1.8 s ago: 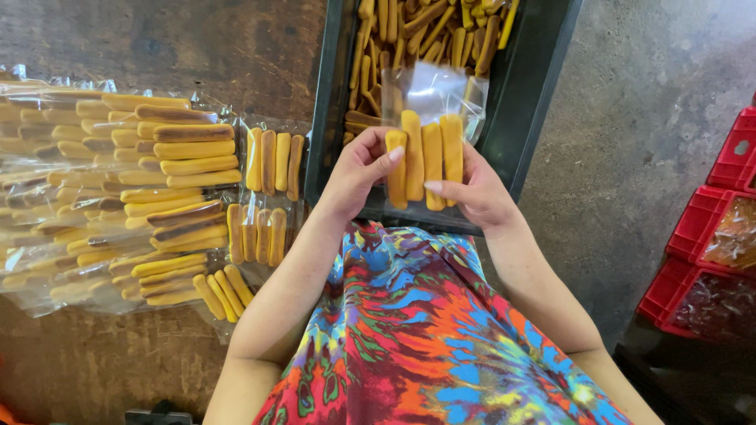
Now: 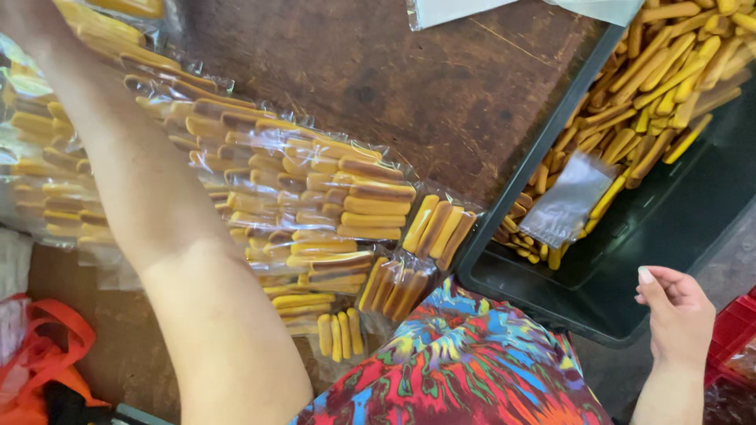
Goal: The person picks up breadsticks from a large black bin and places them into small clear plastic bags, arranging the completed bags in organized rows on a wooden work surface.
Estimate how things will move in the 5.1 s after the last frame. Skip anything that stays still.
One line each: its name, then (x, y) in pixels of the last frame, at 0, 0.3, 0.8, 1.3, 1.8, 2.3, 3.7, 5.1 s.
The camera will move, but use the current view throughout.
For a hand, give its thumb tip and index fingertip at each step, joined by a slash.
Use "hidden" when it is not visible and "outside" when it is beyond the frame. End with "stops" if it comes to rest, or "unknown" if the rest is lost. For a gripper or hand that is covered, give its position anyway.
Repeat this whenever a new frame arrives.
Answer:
small clear plastic bag: hidden hidden hidden hidden hidden hidden (642, 304) (543, 267)
right hand: (644, 275)/(647, 272) (624, 271)/(627, 267) (581, 277)/(584, 267) (588, 242)/(592, 242) (573, 222)/(574, 235) (603, 240)/(602, 241) (710, 286)/(697, 281) (626, 90)/(661, 89)

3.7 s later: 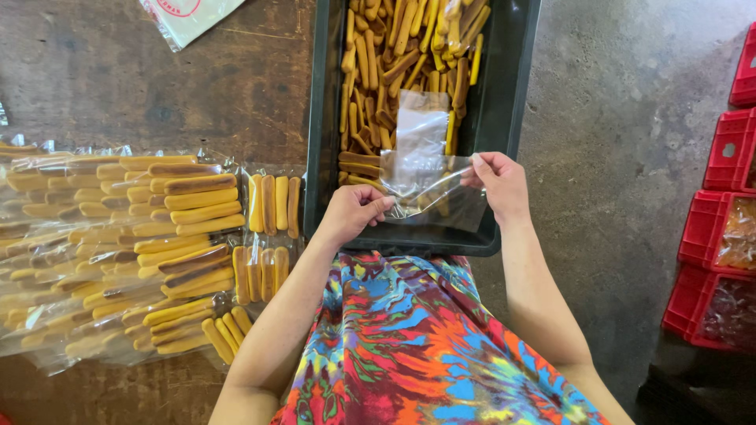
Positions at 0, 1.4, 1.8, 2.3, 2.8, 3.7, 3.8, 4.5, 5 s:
small clear plastic bag: (431, 195) (327, 209) (325, 213) (343, 204) (385, 172) (409, 169) (409, 169) (432, 210) (411, 211)
bunch of breadsticks: hidden hidden (431, 25) (408, 75) (406, 195) (414, 184) (407, 171) (415, 216) (406, 214)
left hand: (390, 199)/(386, 206) (288, 204)/(292, 180) (288, 208)/(292, 185) (304, 202)/(311, 181) (371, 183)/(377, 153) (405, 191)/(397, 143) (405, 191)/(392, 140) (409, 236)/(407, 208) (393, 214)/(400, 198)
right hand: (479, 157)/(473, 158) (389, 28)/(416, 18) (408, 39)/(428, 27) (389, 90)/(393, 85) (395, 209)/(411, 193) (417, 209)/(418, 191) (420, 198)/(427, 192) (539, 155)/(509, 171) (448, 195)/(444, 177)

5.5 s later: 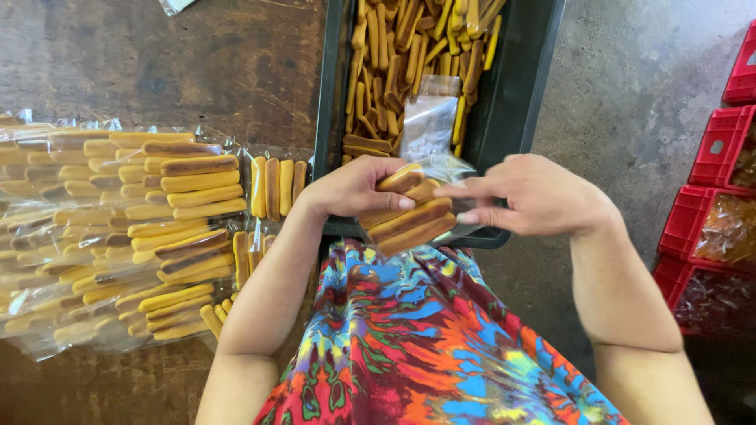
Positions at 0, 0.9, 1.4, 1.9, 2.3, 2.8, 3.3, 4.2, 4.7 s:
small clear plastic bag: (418, 207) (390, 153) (310, 85) outside outside outside hidden hidden hidden
bunch of breadsticks: (409, 213) (389, 167) (316, 108) outside outside outside hidden hidden hidden
small clear plastic bag: hidden hidden hidden hidden hidden hidden hidden (447, 200) (474, 166)
left hand: (414, 208)/(423, 190) (372, 123)/(376, 120) (259, 92)/(251, 88) outside (48, 69)/outside (124, 109)/(59, 58) (311, 181)/(292, 153) (438, 215)/(451, 184) (425, 186)/(426, 179)
right hand: (465, 223)/(454, 197) (416, 145)/(414, 143) (401, 108)/(404, 93) (413, 116)/(419, 109) (407, 159)/(411, 150) (444, 178)/(463, 171) (434, 152)/(430, 139) (458, 211)/(465, 206) (527, 153)/(516, 160)

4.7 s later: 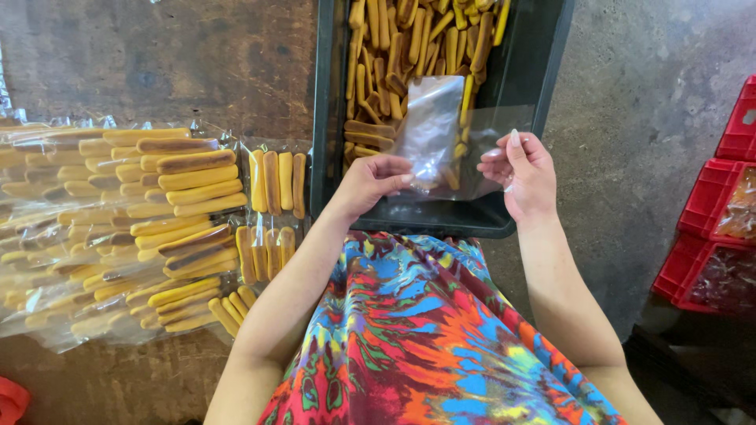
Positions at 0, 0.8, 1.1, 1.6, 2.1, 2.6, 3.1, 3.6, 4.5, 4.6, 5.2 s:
small clear plastic bag: (458, 153) (401, 133) (373, 169) (331, 187) (334, 180) (344, 174) (391, 110) (417, 143) (454, 178) (449, 165) (420, 149)
bunch of breadsticks: hidden hidden hidden hidden (424, 43) (411, 59) (427, 169) (438, 178) (430, 182) (425, 174) (414, 167)
left hand: (405, 175)/(408, 167) (397, 162)/(393, 162) (333, 175)/(346, 152) (294, 188)/(300, 161) (297, 180)/(302, 153) (307, 177)/(307, 152) (401, 165)/(408, 129) (420, 199)/(444, 168) (436, 215)/(443, 172) (435, 207)/(436, 166) (404, 166)/(402, 146)
right hand: (515, 139)/(503, 146) (436, 162)/(451, 167) (407, 154)/(405, 142) (410, 41)/(425, 45) (397, 48)/(412, 33) (386, 67)/(394, 62) (413, 190)/(427, 166) (442, 183)/(451, 148) (540, 141)/(555, 160) (566, 119)/(575, 138) (421, 189)/(414, 180)

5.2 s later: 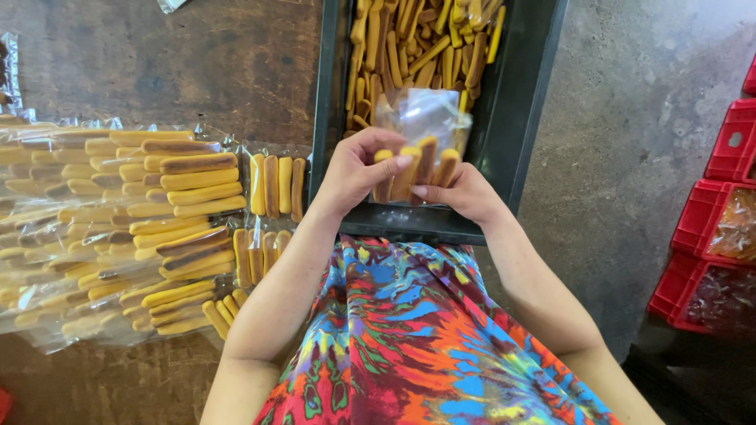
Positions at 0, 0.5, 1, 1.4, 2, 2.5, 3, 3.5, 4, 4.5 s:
small clear plastic bag: (419, 153) (400, 169) (380, 150) (371, 141) (94, 45) (31, 82) stops
bunch of breadsticks: (413, 171) (395, 178) (380, 158) (371, 147) (99, 45) (28, 83) stops
small clear plastic bag: hidden hidden hidden hidden hidden hidden hidden hidden (417, 165) (470, 176)
stack of empty plastic bags: (430, 114) (430, 114) (430, 114) (430, 114) (430, 114) (430, 114) (430, 114) (418, 131) (428, 118) (420, 125)
left hand: (404, 164)/(402, 144) (387, 169)/(388, 165) (345, 125)/(344, 130) (300, 110)/(307, 115) outside (38, 69)/(4, 50) (89, 104)/(30, 85) (316, 190)/(319, 187) (407, 168)/(395, 129) (441, 177)/(434, 173)
right hand: (420, 190)/(413, 181) (424, 188)/(442, 172) (468, 121)/(498, 126) (379, 132)/(382, 127) (391, 96)/(396, 94) (390, 113)/(394, 111) (438, 170)/(448, 156) (426, 122)/(437, 101) (425, 163)/(429, 158) (495, 157)/(493, 156)

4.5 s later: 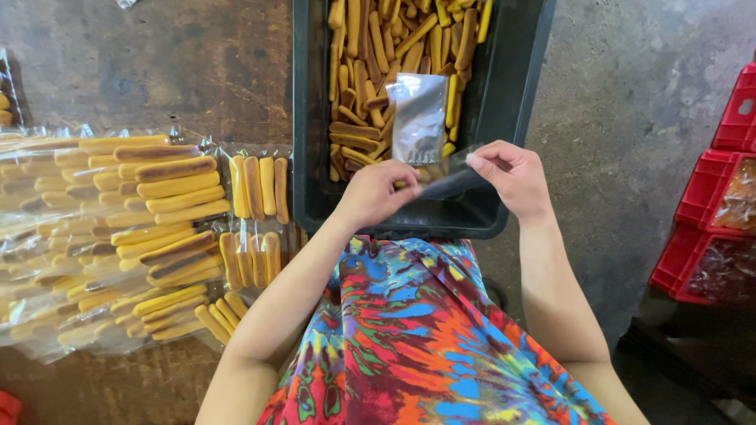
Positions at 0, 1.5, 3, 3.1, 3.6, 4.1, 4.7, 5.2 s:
small clear plastic bag: (446, 183) (297, 161) (292, 173) (303, 173) (375, 127) (413, 142) (402, 144) (433, 136)
bunch of breadsticks: hidden hidden (354, 29) (363, 33) (411, 167) (424, 174) (401, 147) (420, 155)
left hand: (416, 185)/(409, 181) (288, 174)/(288, 147) (284, 197)/(281, 168) (290, 195)/(291, 166) (380, 154)/(380, 118) (409, 203)/(436, 164) (412, 162)/(387, 103) (420, 174)/(417, 151)
right hand: (471, 162)/(471, 160) (366, 76)/(383, 48) (334, 50)/(338, 44) (346, 60)/(347, 56) (416, 194)/(421, 175) (419, 181)/(411, 171) (425, 169)/(435, 168) (452, 175)/(418, 144)

